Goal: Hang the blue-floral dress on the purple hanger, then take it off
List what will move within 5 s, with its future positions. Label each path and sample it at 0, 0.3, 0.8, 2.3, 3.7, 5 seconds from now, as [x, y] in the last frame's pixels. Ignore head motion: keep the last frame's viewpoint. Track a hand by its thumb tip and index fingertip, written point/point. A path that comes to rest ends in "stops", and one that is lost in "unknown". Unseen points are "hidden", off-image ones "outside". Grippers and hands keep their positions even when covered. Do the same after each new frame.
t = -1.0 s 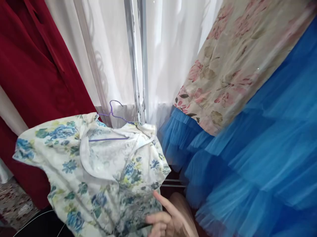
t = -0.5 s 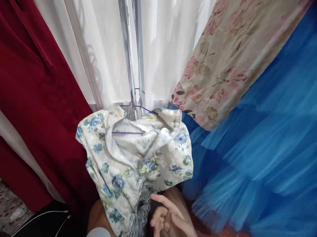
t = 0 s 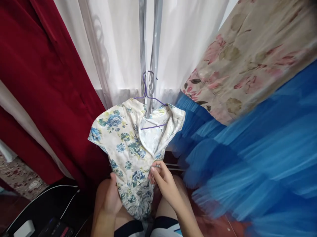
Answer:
white dress with blue flowers: [135, 153] [136, 151] [142, 147] [143, 150] [142, 142] [152, 144]
left hand: [122, 169]/[130, 162] [134, 174]/[131, 165] [144, 173]/[141, 165] [151, 178]/[152, 176] [151, 179]/[152, 184] unknown
right hand: [153, 168]/[153, 168] [148, 167]/[148, 170] [155, 176]/[155, 181] [152, 166]/[157, 175] [150, 107]/[149, 115] [152, 144]/[158, 151]

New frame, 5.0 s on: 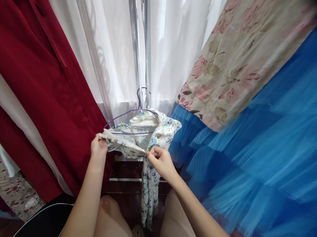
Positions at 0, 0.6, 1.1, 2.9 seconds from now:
white dress with blue flowers: [148, 153] [148, 187] [172, 188] [149, 160]
right hand: [148, 153]/[154, 159] [148, 182]/[146, 170] [173, 168]/[178, 166] [199, 122]/[184, 120]

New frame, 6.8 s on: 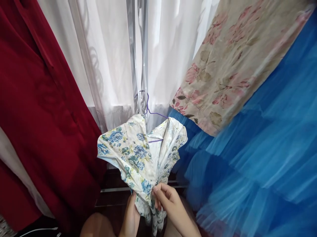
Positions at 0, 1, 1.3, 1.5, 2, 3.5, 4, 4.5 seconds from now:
white dress with blue flowers: [143, 165] [146, 170] [147, 166] [147, 166] [146, 162] [166, 171] [159, 223] [161, 222]
left hand: [135, 190]/[143, 185] [120, 193]/[122, 192] [155, 198]/[152, 196] [155, 199]/[154, 202] [151, 209]/[155, 203] [134, 157]/[135, 156] [163, 184]/[167, 188] [140, 216]/[140, 219]
right hand: [155, 186]/[155, 197] [163, 192]/[169, 202] [153, 196]/[158, 207] [154, 181]/[160, 193] [156, 115]/[157, 120] unknown

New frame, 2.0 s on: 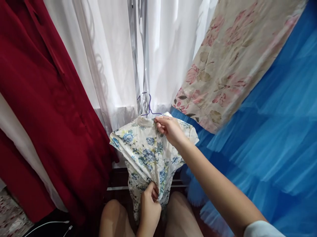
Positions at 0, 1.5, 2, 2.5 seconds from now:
white dress with blue flowers: [150, 158] [169, 167] [162, 210] [165, 213]
left hand: [155, 203]/[159, 197] [139, 154]/[140, 153] [166, 177]/[169, 181] [146, 207]/[145, 211]

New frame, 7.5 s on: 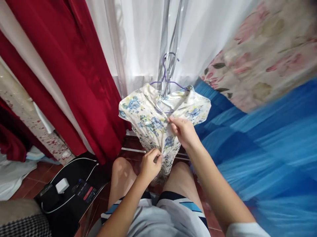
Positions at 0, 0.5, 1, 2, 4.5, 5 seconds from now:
white dress with blue flowers: [161, 128] [162, 126] [164, 120] [173, 156] [125, 153] [158, 133]
purple wire hanger: [165, 90] [165, 90] [165, 90] [165, 90] hidden [186, 90]
left hand: [163, 156]/[162, 161] [159, 128]/[162, 121] [148, 83]/[148, 85] [183, 134]/[186, 136] unknown
right hand: [170, 117]/[170, 123] [171, 98]/[170, 103] [172, 107]/[172, 112] [169, 162]/[166, 149] [158, 161]/[159, 120] [191, 119]/[204, 86]

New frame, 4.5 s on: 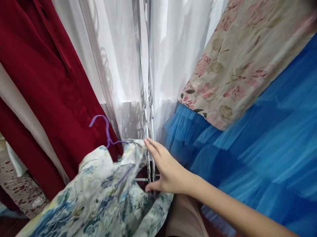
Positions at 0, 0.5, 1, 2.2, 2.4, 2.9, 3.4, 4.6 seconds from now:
white dress with blue flowers: [102, 201] [142, 165] [145, 165] [150, 155] [150, 155] [152, 157] [151, 156] [156, 147]
purple wire hanger: hidden [164, 117] [151, 119] [155, 118] stops
right hand: [144, 202]/[140, 151] [172, 146]/[176, 115] [171, 138]/[162, 113] [156, 178]/[161, 174] [158, 174]/[160, 175] [166, 158]/[165, 159] [158, 110]/[159, 112] [166, 142]/[166, 144]

